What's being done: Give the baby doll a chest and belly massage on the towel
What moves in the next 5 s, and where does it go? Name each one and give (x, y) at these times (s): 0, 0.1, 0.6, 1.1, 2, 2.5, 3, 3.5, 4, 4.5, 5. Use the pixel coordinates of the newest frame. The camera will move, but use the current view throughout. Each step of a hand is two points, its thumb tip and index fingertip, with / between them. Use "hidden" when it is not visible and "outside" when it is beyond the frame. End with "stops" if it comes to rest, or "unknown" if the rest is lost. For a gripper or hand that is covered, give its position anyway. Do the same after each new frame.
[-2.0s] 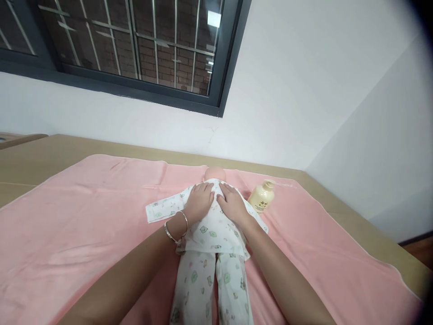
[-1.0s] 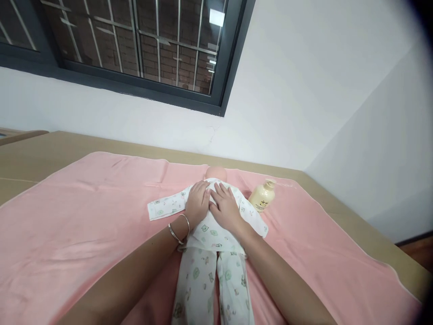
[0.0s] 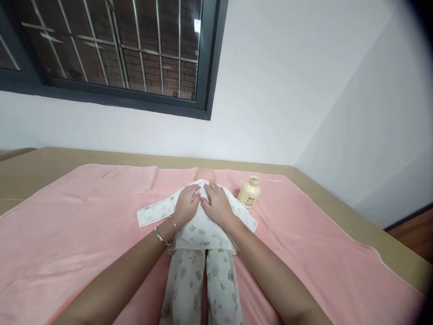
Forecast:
left hand: (198, 193)/(202, 188) (198, 193)/(202, 188) (222, 189)/(226, 188) (241, 173)/(244, 171) (233, 173)/(241, 171) (205, 169)/(218, 160) (197, 173)/(216, 170) (192, 171)/(212, 166) (178, 165)/(206, 164) (183, 167)/(206, 168) (196, 191)/(200, 187)
right hand: (203, 197)/(204, 184) (202, 198)/(202, 187) (254, 175)/(250, 166) (259, 181)/(251, 182) (246, 172)/(244, 163) (194, 179)/(202, 155) (187, 191)/(194, 162) (173, 204)/(186, 169) (165, 213)/(174, 176) (193, 186)/(198, 162) (202, 195)/(204, 191)

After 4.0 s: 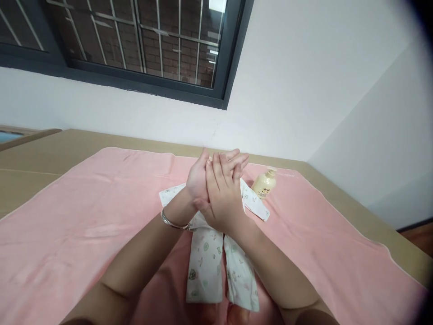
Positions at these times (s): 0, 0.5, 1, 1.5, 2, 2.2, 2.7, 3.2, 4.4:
baby doll in white patterned pajamas: (212, 229) (212, 229) (219, 210) stops
left hand: (207, 148)/(232, 149) (209, 151)/(231, 154) (214, 177)/(217, 174) (211, 177)/(214, 174) (211, 178)/(215, 174) (212, 178)/(216, 174) (219, 178)/(217, 175) (218, 179)/(217, 181) (218, 181)/(221, 177)
right hand: (197, 191)/(205, 158) (219, 169)/(224, 147) (220, 180)/(220, 177) (219, 184)/(221, 174) (217, 185)/(220, 175) (221, 178)/(224, 172) (226, 177)/(227, 179) (226, 180)/(227, 182) (222, 181)/(222, 173)

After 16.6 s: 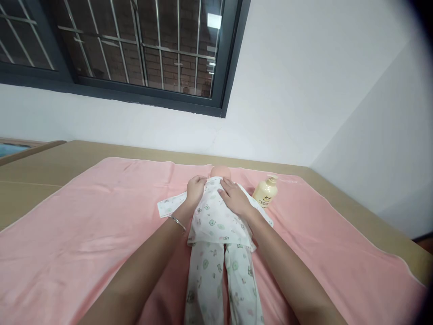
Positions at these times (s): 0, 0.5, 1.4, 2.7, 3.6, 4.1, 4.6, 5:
left hand: (207, 181)/(209, 182) (207, 187)/(211, 185) (207, 188)/(211, 186) (218, 188)/(218, 182) (220, 189)/(222, 186) (218, 189)/(216, 183) stops
right hand: (218, 191)/(219, 183) (221, 192)/(225, 183) (223, 191)/(221, 183) (226, 189)/(227, 183) (225, 191)/(223, 184) (226, 190)/(227, 184) (226, 190)/(228, 183) unknown

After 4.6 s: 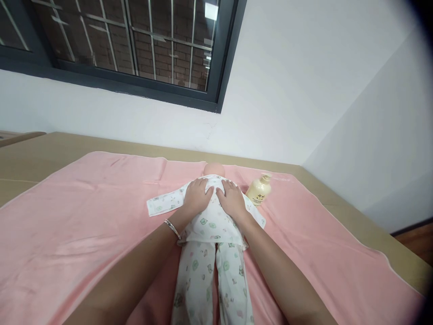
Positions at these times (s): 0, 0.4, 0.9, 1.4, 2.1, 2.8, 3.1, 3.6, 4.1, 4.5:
left hand: (211, 187)/(209, 180) (211, 186)/(209, 180) (211, 187)/(209, 180) (211, 186)/(209, 180) (211, 186)/(211, 180) (210, 185)/(211, 179) (210, 187)/(211, 187) (211, 186)/(213, 183) (210, 187)/(210, 180) (211, 188)/(211, 191)

